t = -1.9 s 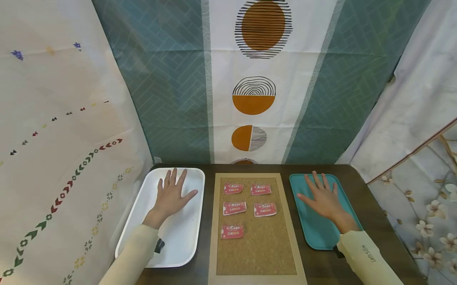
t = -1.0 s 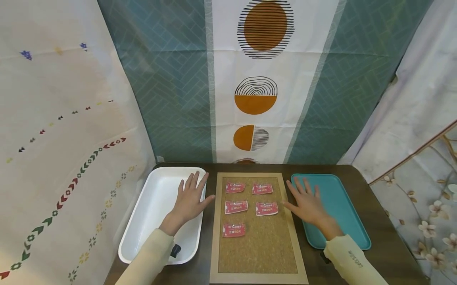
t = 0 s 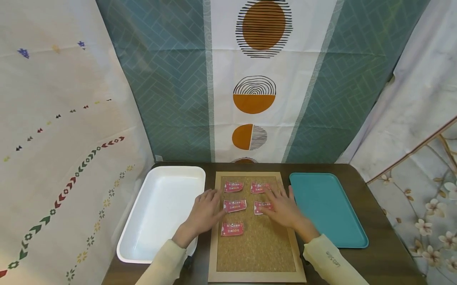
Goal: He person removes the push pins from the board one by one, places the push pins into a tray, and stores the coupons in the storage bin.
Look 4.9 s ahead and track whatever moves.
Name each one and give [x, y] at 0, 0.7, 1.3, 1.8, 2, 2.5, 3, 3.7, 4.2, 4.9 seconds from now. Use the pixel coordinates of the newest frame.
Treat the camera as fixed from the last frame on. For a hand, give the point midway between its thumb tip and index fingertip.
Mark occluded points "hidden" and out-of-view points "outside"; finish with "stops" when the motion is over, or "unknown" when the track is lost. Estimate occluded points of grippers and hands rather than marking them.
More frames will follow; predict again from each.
left hand: [223, 200] [229, 208] [225, 220] [224, 222] [224, 224] [226, 226] stops
right hand: [260, 198] [248, 202] [239, 216] [231, 223] [230, 224] stops

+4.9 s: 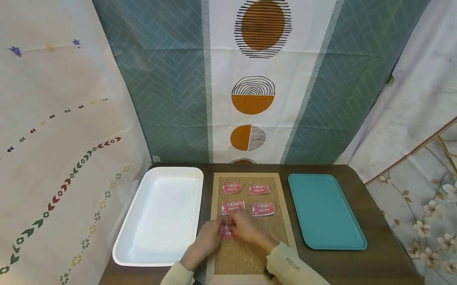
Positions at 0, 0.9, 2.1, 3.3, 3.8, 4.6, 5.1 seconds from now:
pink coupon: [228, 233] [229, 232] [230, 221] [219, 207] [208, 203] [183, 203] [179, 210]
small metal push pin: [230, 226] [232, 225] [245, 215] [265, 213] [272, 211] [286, 212] [297, 211]
left hand: [223, 230] [223, 230] [222, 216] [210, 205] [200, 202] [172, 202] [168, 210]
right hand: [227, 228] [229, 226] [242, 218] [262, 218] [271, 216] [286, 214] [296, 212]

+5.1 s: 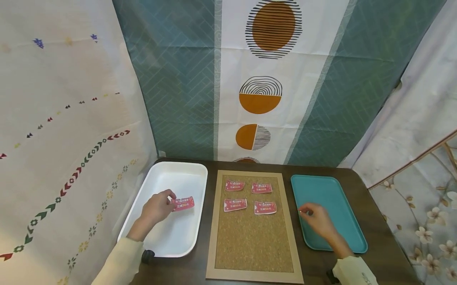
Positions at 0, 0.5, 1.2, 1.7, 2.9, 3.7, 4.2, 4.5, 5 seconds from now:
pink coupon: [183, 203] [184, 208] [186, 213] stops
small metal push pin: [299, 211] [307, 213] [308, 217] hidden [309, 218] stops
left hand: [172, 203] [174, 208] [175, 212] [177, 207] [209, 198] [224, 199] [228, 199] [228, 202] [228, 204]
right hand: [298, 212] [306, 216] [308, 220] [306, 217] [266, 206] [246, 203] [240, 201] [237, 199] [232, 201]

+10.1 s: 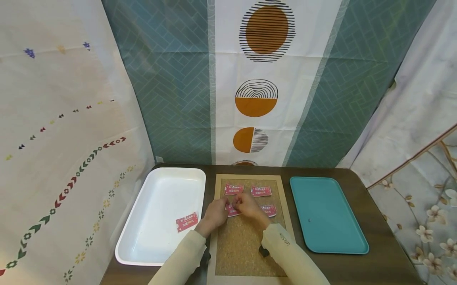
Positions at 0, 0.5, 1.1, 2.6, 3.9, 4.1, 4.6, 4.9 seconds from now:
pink coupon: [233, 211] [233, 211] [234, 210] [221, 199] [200, 201] [197, 201] [189, 204] [187, 208]
small metal push pin: [234, 205] [235, 205] [237, 203] [260, 199] [279, 200] [283, 202] [293, 205] [298, 207]
left hand: [227, 208] [226, 208] [226, 205] [214, 192] [193, 195] [189, 196] [181, 200] [178, 205]
right hand: [232, 206] [233, 206] [233, 204] [258, 200] [277, 203] [282, 204] [292, 206] [296, 208]

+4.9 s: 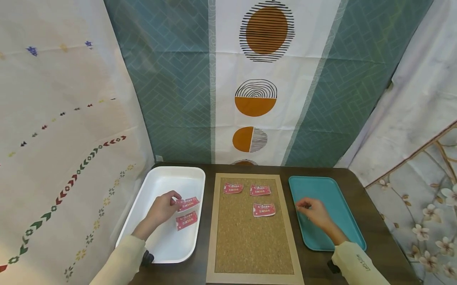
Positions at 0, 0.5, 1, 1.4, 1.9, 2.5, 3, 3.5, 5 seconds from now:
pink coupon: [188, 204] [187, 215] stops
small metal push pin: [296, 206] [303, 210] [303, 213] hidden hidden hidden hidden [304, 215] [304, 215]
left hand: [178, 203] [177, 213] [177, 215] [178, 208] [186, 193] [202, 186] [211, 187] [216, 186] [226, 186]
right hand: [295, 207] [301, 212] [301, 216] [300, 211] [290, 203] [275, 196] [264, 194] [257, 196] [240, 188]

